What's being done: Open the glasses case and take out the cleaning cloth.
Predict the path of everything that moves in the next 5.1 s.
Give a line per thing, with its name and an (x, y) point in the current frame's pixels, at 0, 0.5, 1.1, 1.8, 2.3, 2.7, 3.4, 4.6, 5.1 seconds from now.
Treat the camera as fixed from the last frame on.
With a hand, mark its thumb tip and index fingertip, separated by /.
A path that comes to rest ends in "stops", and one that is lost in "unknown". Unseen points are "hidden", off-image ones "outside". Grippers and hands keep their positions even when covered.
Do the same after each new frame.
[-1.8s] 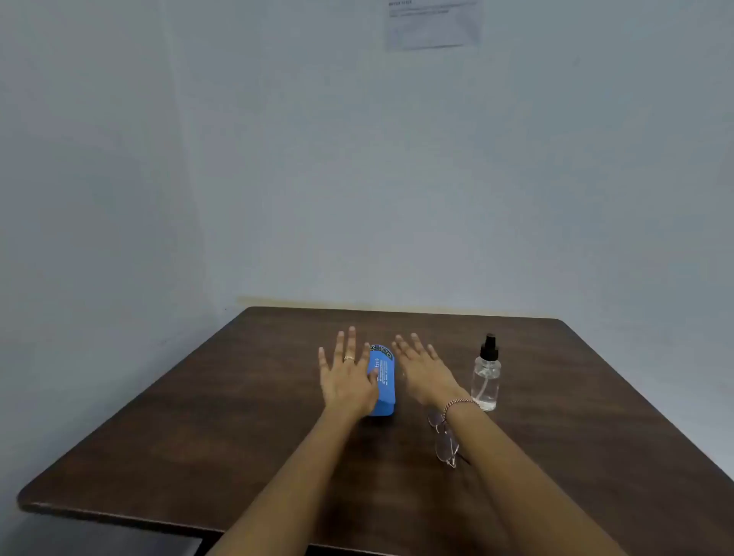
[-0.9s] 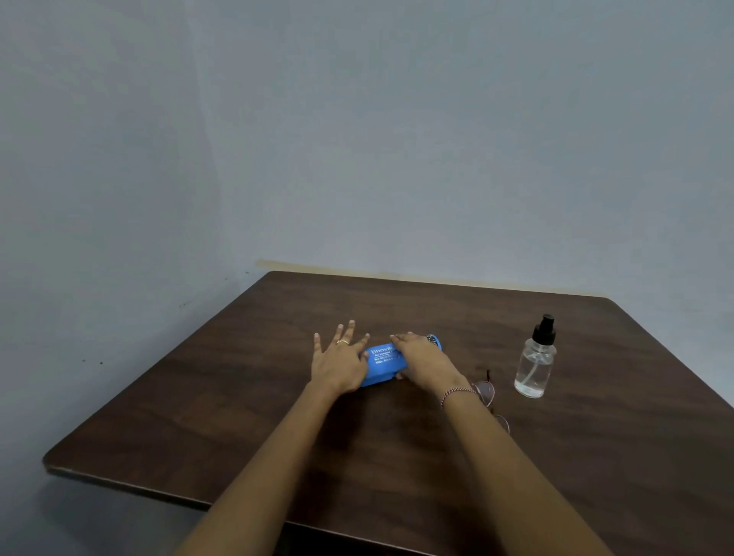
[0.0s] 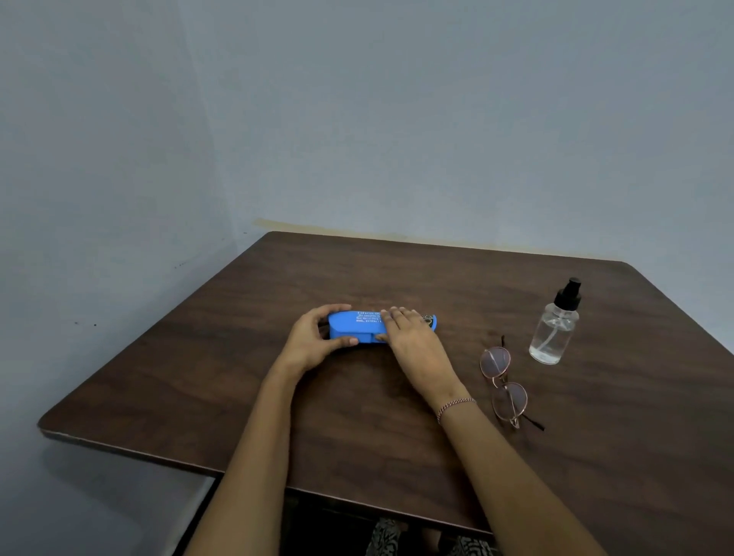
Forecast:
yellow cleaning cloth: hidden (376, 330) (376, 330) (376, 330) (385, 330) (383, 328) (384, 319) (388, 324) (402, 347)
left hand: (359, 342)/(352, 306) (359, 352)/(335, 288) (356, 343)/(316, 281) (333, 327)/(342, 325) (335, 320)/(345, 316) (332, 318)/(340, 315) (342, 303)/(341, 304) (378, 305)/(383, 312) (380, 348)/(393, 348)
right hand: (392, 336)/(389, 307) (382, 287)/(398, 288) (379, 289)/(385, 287) (424, 314)/(427, 315) (434, 324)/(432, 319) (432, 322)/(431, 314) (425, 310)/(426, 310) (426, 317)/(413, 329) (414, 323)/(426, 295)

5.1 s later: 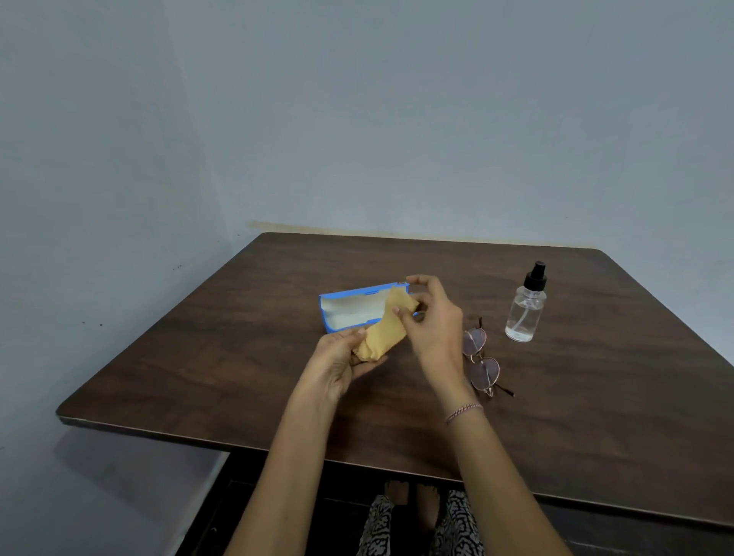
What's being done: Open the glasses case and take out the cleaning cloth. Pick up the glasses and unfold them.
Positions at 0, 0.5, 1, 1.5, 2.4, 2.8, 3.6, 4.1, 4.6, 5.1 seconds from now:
yellow cleaning cloth: (385, 328) (372, 336) (393, 347) (390, 352) (387, 355) (382, 362) stops
left hand: (366, 332)/(379, 331) (358, 323)/(377, 325) (381, 349)/(380, 327) (388, 356)/(382, 339) (384, 360)/(381, 336) (382, 368)/(375, 343) (460, 341)/(453, 339) (467, 355)/(459, 343) (467, 349)/(463, 352) (473, 320)/(480, 312)
right hand: (396, 307)/(406, 281) (398, 324)/(407, 308) (406, 338)/(420, 328) (400, 354)/(391, 335) (396, 358)/(396, 330) (393, 363)/(387, 336) (514, 321)/(508, 314) (498, 358)/(498, 345) (492, 338)/(504, 356) (486, 351)/(524, 376)

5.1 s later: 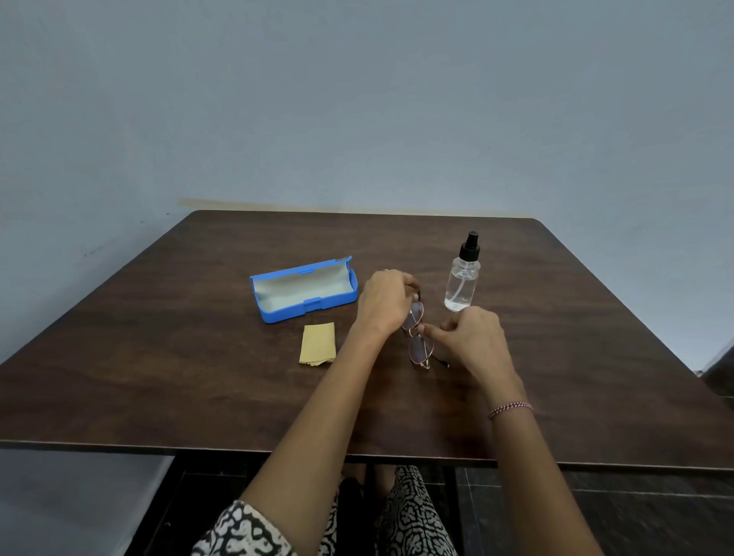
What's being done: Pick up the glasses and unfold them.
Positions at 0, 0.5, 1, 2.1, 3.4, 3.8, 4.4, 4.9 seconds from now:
thin metal-framed glasses: (417, 330) (418, 328) (435, 301) (456, 313) (434, 327) (430, 322) (455, 288) (451, 304)
left hand: (412, 294)/(418, 286) (406, 289)/(399, 293) (391, 293)/(403, 290) (425, 315)/(425, 315) (408, 289)/(412, 287) (397, 280)/(403, 283) (409, 279)/(413, 275) (408, 294)/(407, 292)
right hand: (422, 325)/(456, 347) (429, 319)/(439, 329) (465, 309)/(470, 311) (519, 289)/(511, 281) (468, 344)/(459, 341) (479, 327)/(480, 329) (507, 269)/(504, 267) (500, 281)/(499, 274)

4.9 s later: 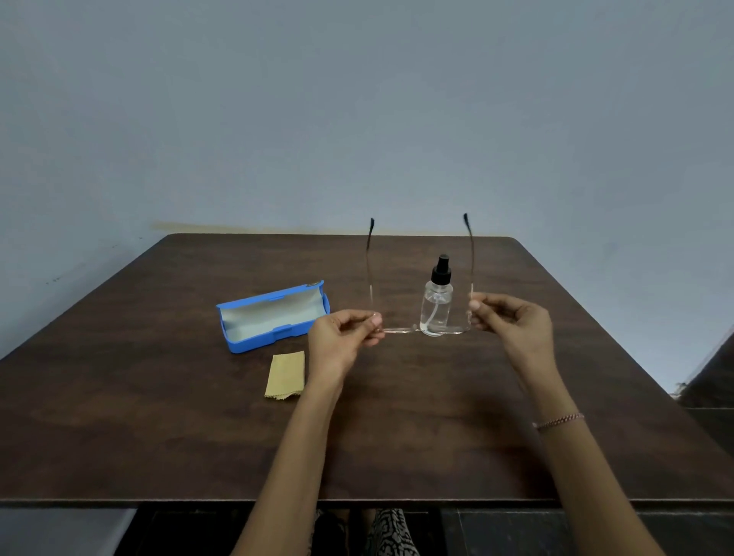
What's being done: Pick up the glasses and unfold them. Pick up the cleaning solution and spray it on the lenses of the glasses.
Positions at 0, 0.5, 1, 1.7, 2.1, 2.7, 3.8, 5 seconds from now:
thin metal-framed glasses: (421, 330) (381, 367) (380, 365) (380, 362) (380, 362) (380, 362) (392, 366) (424, 272)
clear spray bottle with black nozzle: (437, 298) (437, 298) (437, 298) (439, 297) (459, 284) (466, 288) (493, 295) (446, 313)
left hand: (378, 319)/(378, 317) (345, 354)/(340, 356) (346, 352)/(332, 360) (435, 302)/(444, 279) (458, 291)/(447, 266) (466, 299)/(457, 269) (350, 351)/(339, 353) (396, 277)/(392, 273)
right hand: (471, 305)/(470, 297) (421, 347)/(424, 344) (421, 349)/(422, 351) (436, 313)/(446, 267) (462, 297)/(476, 260) (459, 277)/(493, 235) (485, 274)/(518, 243) (428, 310)/(427, 267)

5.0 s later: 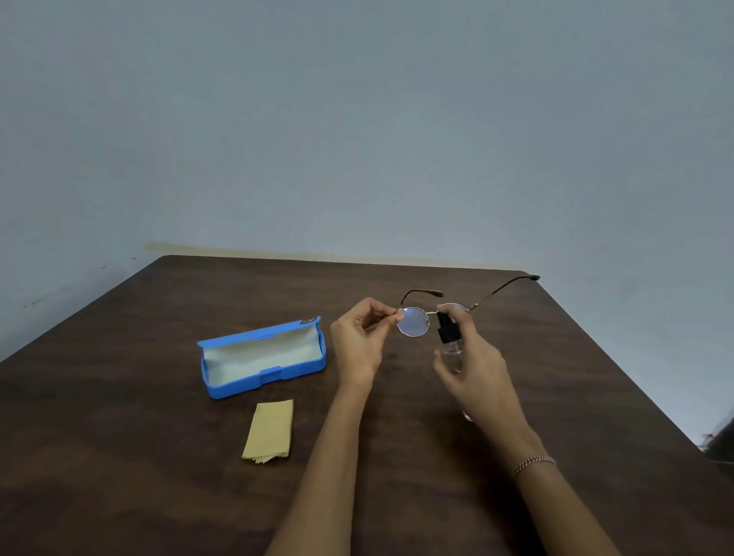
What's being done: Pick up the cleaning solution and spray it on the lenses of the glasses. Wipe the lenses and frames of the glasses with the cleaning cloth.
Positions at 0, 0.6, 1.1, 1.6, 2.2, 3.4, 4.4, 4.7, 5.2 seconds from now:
thin metal-framed glasses: (434, 314) (439, 322) (429, 314) (434, 298) (438, 305) (443, 340) (357, 311) (317, 313) (289, 330)
clear spray bottle with black nozzle: (458, 362) (460, 365) (488, 362) (477, 360) (462, 359) (523, 346) (498, 353) stops
left hand: (401, 316)/(397, 313) (412, 321)/(407, 319) (398, 313)/(394, 313) (392, 312)/(386, 313) (411, 332)/(412, 335) (403, 338)/(399, 335) (311, 309)/(302, 305) (272, 308)/(261, 305) (247, 322)/(234, 321)
right hand: (436, 356)/(437, 308) (439, 359)/(439, 311) (471, 351)/(479, 305) (454, 349)/(463, 300) (442, 349)/(449, 307) (502, 325)/(548, 290) (496, 333)/(557, 290) (380, 347)/(393, 313) (268, 432)/(270, 401)

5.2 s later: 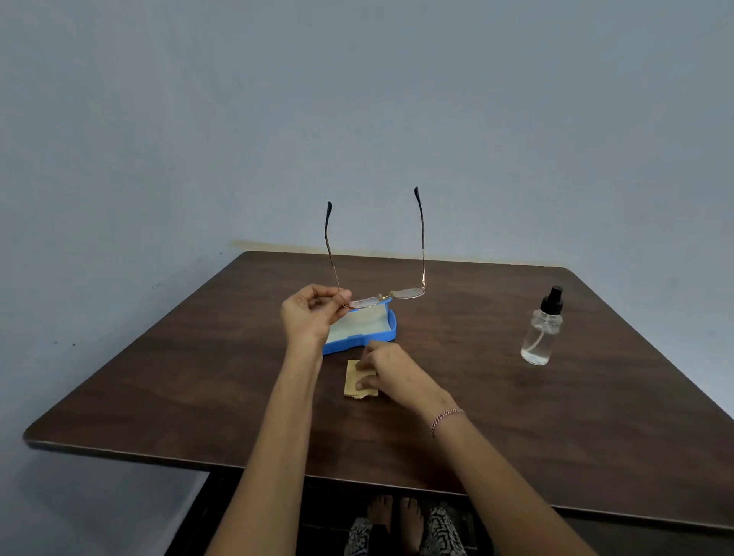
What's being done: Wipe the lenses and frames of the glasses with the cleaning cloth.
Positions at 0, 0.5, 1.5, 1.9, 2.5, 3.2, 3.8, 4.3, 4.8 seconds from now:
yellow cleaning cloth: (360, 378) (372, 389) (461, 299) (437, 299) (434, 301) (444, 289) (429, 284) (429, 286) (449, 281)
thin metal-framed glasses: (387, 297) (408, 303) (465, 313) (451, 306) (450, 307) (459, 289) (443, 276) (447, 280) (455, 286)
left hand: (350, 293)/(341, 292) (374, 300)/(366, 299) (439, 309)/(434, 304) (428, 299)/(424, 297) (429, 298)/(426, 294) (438, 290)/(442, 286) (431, 288)/(434, 268) (439, 302)/(444, 277) (444, 308)/(451, 276)
right hand: (358, 380)/(357, 359) (365, 385)/(372, 376) (451, 291)/(462, 295) (436, 307)/(434, 290) (433, 308)/(432, 300) (455, 299)/(449, 286) (440, 301)/(432, 283) (448, 295)/(426, 277) (444, 285)/(447, 275)

